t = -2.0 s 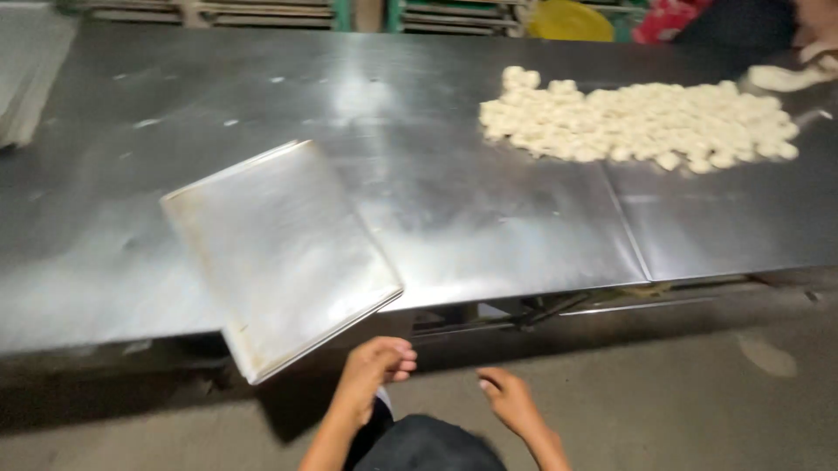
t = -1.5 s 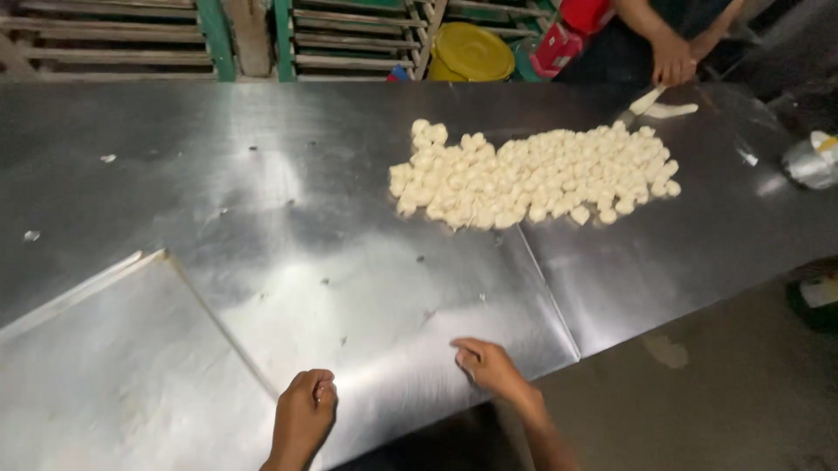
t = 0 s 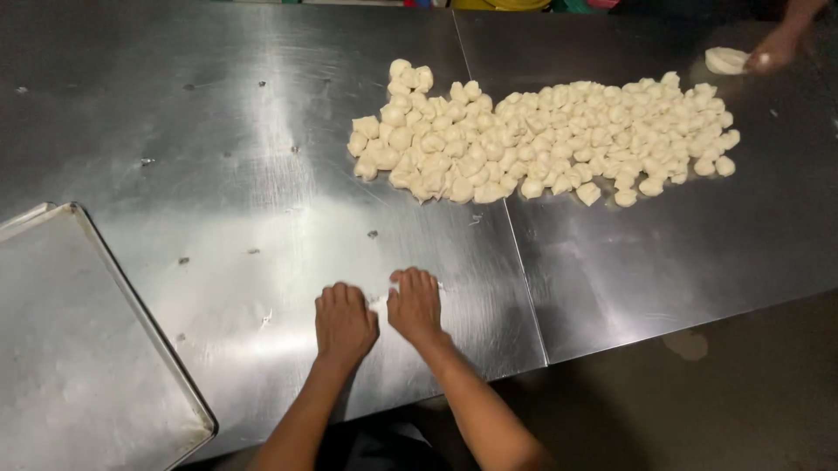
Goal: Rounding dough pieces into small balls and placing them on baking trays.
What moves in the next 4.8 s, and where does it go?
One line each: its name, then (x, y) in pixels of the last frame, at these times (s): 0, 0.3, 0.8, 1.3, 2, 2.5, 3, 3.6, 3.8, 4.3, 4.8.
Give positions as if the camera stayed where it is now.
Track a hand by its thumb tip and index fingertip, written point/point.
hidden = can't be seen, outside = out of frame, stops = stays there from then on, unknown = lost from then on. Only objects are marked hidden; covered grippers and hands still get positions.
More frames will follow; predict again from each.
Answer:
small dough ball: (372, 301) (356, 313) (329, 336) (330, 341) hidden hidden hidden hidden hidden hidden hidden
small dough ball: (395, 289) (400, 305) (409, 333) hidden hidden hidden hidden (461, 239) hidden hidden hidden
left hand: (364, 309)/(356, 303) (305, 350)/(296, 338) (336, 316)/(339, 334) (330, 316)/(329, 339) (333, 292)/(322, 295) (302, 355)/(298, 342) (372, 280)/(367, 272) (384, 255)/(379, 248) (410, 262)/(404, 252) (409, 284)/(404, 275) (399, 343)/(398, 327)
right hand: (393, 292)/(396, 280) (433, 339)/(429, 325) (414, 308)/(407, 313) (361, 359)/(378, 381) (423, 278)/(427, 279) (459, 324)/(462, 316) (428, 275)/(429, 266) (458, 233)/(463, 230) (443, 237)/(445, 233) (487, 254)/(489, 248) (460, 302)/(460, 294)

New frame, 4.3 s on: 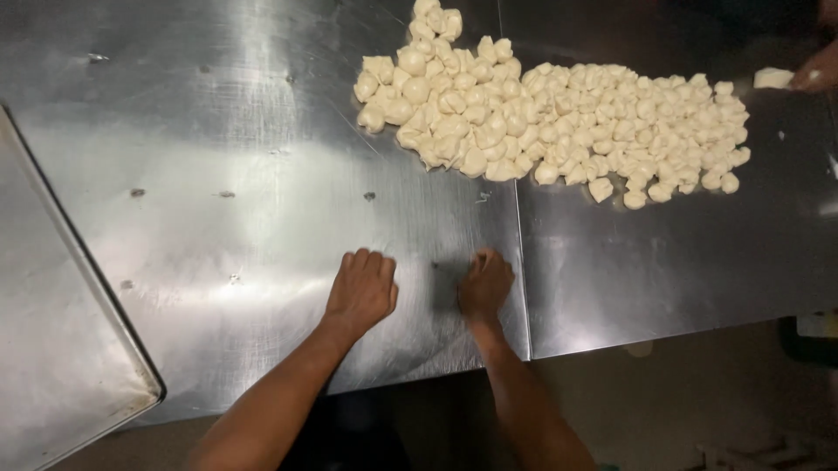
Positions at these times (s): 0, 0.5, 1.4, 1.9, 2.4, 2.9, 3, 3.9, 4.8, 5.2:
stack of metal baking trays: (55, 321) (55, 321) (55, 321) (55, 321) (55, 321) (55, 321) (55, 321) outside outside outside
small dough ball: hidden hidden hidden hidden hidden hidden (296, 388) outside outside outside
small dough ball: hidden hidden (475, 331) (428, 294) (460, 346) (451, 355) (483, 356) outside outside outside
left hand: (389, 285)/(385, 275) (371, 346)/(372, 329) (369, 355)/(370, 338) (400, 331)/(394, 314) (378, 364)/(378, 352) (364, 399)/(374, 380) (301, 389)/(315, 364) outside outside outside
right hand: (475, 260)/(478, 254) (441, 307)/(442, 299) (465, 327)/(466, 319) (425, 279)/(428, 272) (452, 323)/(461, 317) (468, 337)/(471, 319) (495, 332)/(493, 318) outside outside outside

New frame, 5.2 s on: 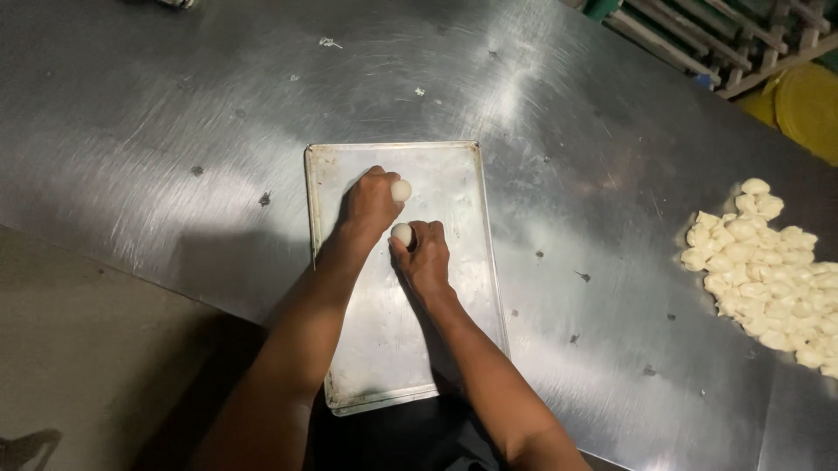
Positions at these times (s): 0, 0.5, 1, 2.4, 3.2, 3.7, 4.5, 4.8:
stack of metal baking trays: (406, 272) (420, 327) outside stops
small dough ball: (401, 191) outside stops
small dough ball: (402, 234) outside stops
left hand: (399, 201)/(398, 181) (353, 319)/(339, 314) (593, 431)/(594, 415) outside outside/(599, 462) outside outside (688, 429)/(664, 416)
right hand: (392, 239)/(407, 227) (492, 342)/(490, 331) (699, 401)/(696, 392) outside outside outside outside (721, 426)/(732, 421)

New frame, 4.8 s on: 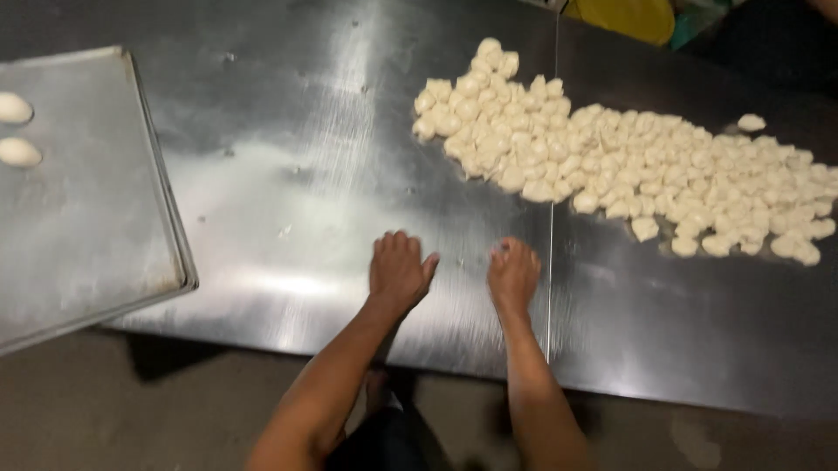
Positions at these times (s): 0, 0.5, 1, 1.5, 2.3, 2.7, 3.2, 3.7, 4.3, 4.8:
small dough ball: hidden hidden hidden hidden hidden (524, 273) (543, 255) (545, 354) (512, 320) (498, 321)
left hand: (433, 264)/(413, 261) (376, 309)/(372, 298) (453, 273)/(449, 264) (416, 272)/(411, 265) (430, 270)/(425, 263) (463, 282)/(464, 272) (453, 265)/(445, 256) (428, 348)/(426, 335) (452, 338)/(447, 317) (435, 331)/(433, 314)
right hand: (493, 258)/(503, 250) (520, 314)/(522, 296) (495, 257)/(501, 248) (524, 264)/(529, 256) (539, 276)/(545, 267) (519, 268)/(527, 260) (538, 251)/(546, 244) (536, 345)/(534, 336) (507, 310)/(511, 298) (516, 290)/(534, 285)

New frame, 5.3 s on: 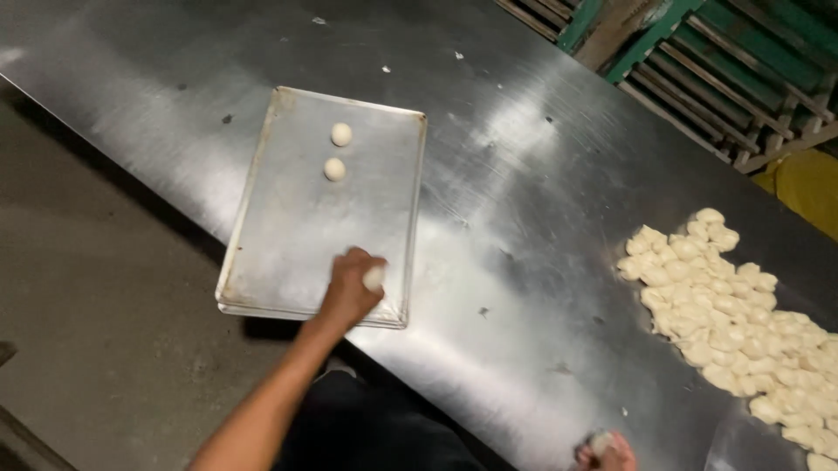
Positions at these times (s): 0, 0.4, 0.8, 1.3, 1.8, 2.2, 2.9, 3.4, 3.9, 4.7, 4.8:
stack of metal baking trays: (327, 209) (327, 209) (327, 209) (327, 209) (327, 209) (346, 153) outside stops
small dough ball: (373, 277) (343, 187) (347, 181) (350, 181) (343, 173) (337, 179) (337, 179) (337, 179) (337, 179) hidden hidden
small dough ball: (602, 445) (362, 249) (337, 211) (340, 203) (331, 206) (325, 218) (325, 218) (325, 218) (325, 218) (325, 218) hidden
small dough ball: hidden hidden hidden hidden hidden hidden hidden (594, 464) (586, 440) hidden hidden
small dough ball: hidden hidden hidden hidden hidden hidden (652, 383) outside (592, 456) (638, 435) (638, 439)
left hand: (382, 288)/(387, 265) (342, 194)/(343, 167) (339, 186)/(348, 162) (345, 189)/(350, 165) (337, 182)/(345, 154) (296, 189)/(295, 172) (498, 409)/(508, 402) (634, 393)/(625, 381) (594, 459)/(591, 439) (584, 405)/(564, 382) (600, 400)/(587, 382)
right hand: (599, 434)/(605, 424) (357, 257)/(372, 234) (327, 217)/(342, 198) (329, 209)/(346, 193) (319, 210)/(337, 198) (389, 263)/(392, 266) (641, 387)/(658, 369) outside (586, 453)/(593, 448) (626, 429)/(642, 430) (625, 407)/(645, 409)

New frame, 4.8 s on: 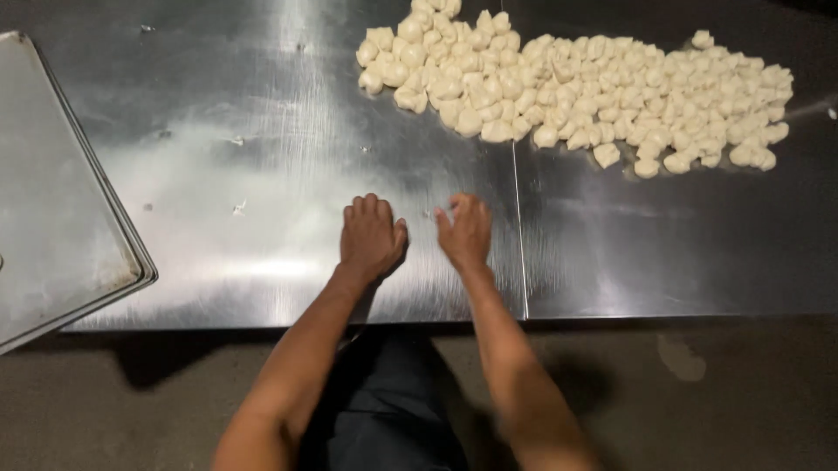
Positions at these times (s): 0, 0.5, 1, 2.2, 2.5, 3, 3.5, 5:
small dough ball: (471, 235) (482, 252) (441, 267) (478, 220) (445, 263) (480, 231) (467, 257) (475, 299)
left hand: (403, 231)/(383, 226) (355, 266)/(349, 255) (393, 277)/(387, 266) (388, 236)/(381, 224) (421, 281)/(413, 268) (396, 245)/(388, 237) (353, 278)/(346, 271) (384, 368)/(380, 345)
right hand: (439, 219)/(453, 207) (479, 253)/(481, 239) (445, 260)/(446, 246) (473, 216)/(474, 210) (444, 256)/(447, 247) (474, 228)/(479, 222) (460, 251)/(459, 242) (466, 301)/(472, 282)

